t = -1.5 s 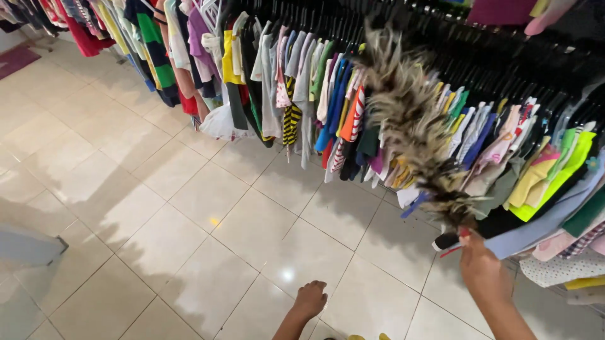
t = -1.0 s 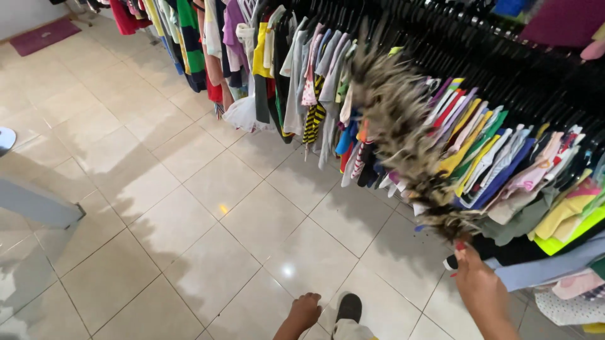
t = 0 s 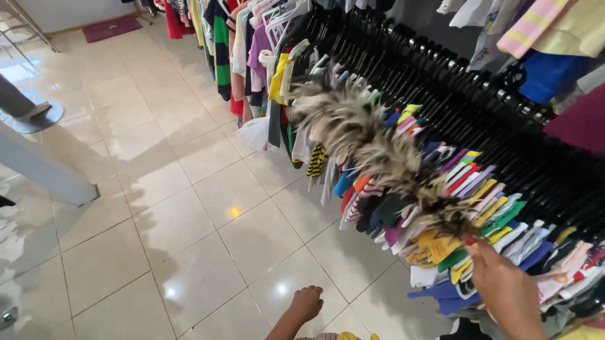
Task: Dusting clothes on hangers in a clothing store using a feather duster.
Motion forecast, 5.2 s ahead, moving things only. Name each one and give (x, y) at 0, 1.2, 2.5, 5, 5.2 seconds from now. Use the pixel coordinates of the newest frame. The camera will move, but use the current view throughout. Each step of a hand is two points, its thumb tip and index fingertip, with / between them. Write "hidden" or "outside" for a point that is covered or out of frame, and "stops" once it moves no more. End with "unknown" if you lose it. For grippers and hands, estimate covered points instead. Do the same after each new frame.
feather duster: (386, 158) (384, 118) hidden hidden (540, 311)
left hand: (318, 301)/(319, 292) (287, 257)/(289, 251) (320, 144)/(326, 135) (343, 116)/(347, 101) (341, 148)/(346, 127)
right hand: (480, 253)/(483, 243) (443, 208)/(449, 203) unknown

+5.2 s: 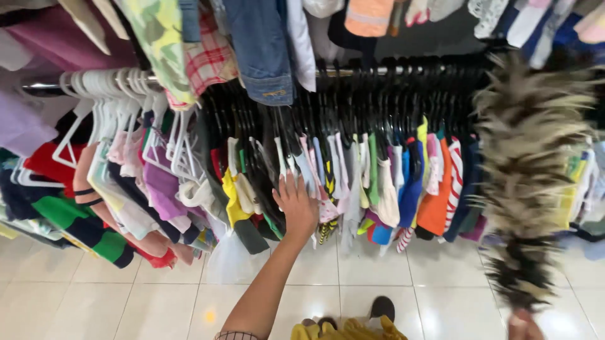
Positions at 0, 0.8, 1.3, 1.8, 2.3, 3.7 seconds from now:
feather duster: (525, 179) (481, 229) (468, 201) (425, 167) (377, 179) (383, 193)
left hand: (314, 198)/(302, 176) (332, 293)/(327, 278) outside/(344, 329) (334, 331)/(333, 321) (290, 279)/(291, 268) (272, 209)/(268, 194)
right hand: (504, 323)/(498, 322) outside outside (487, 297)/(486, 288) (417, 298)/(416, 289) (404, 316)/(406, 304)

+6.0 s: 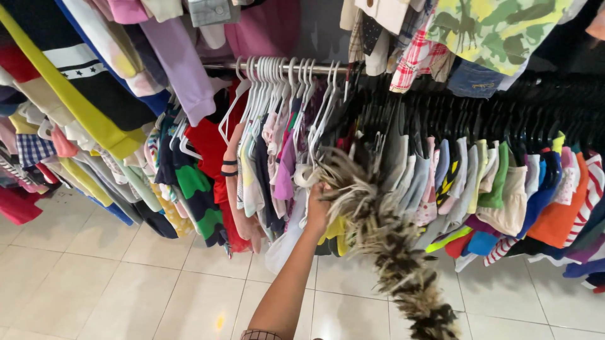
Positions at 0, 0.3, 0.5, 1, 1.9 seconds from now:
feather duster: hidden hidden (227, 174) (183, 109) (169, 163)
small yellow top on a hanger: (336, 229) (336, 225) (336, 221) (336, 212) (336, 178)
left hand: (327, 186)/(328, 186) (332, 194)/(332, 191) (334, 202)/(331, 191) (333, 190)/(329, 191) (320, 167)/(317, 164)

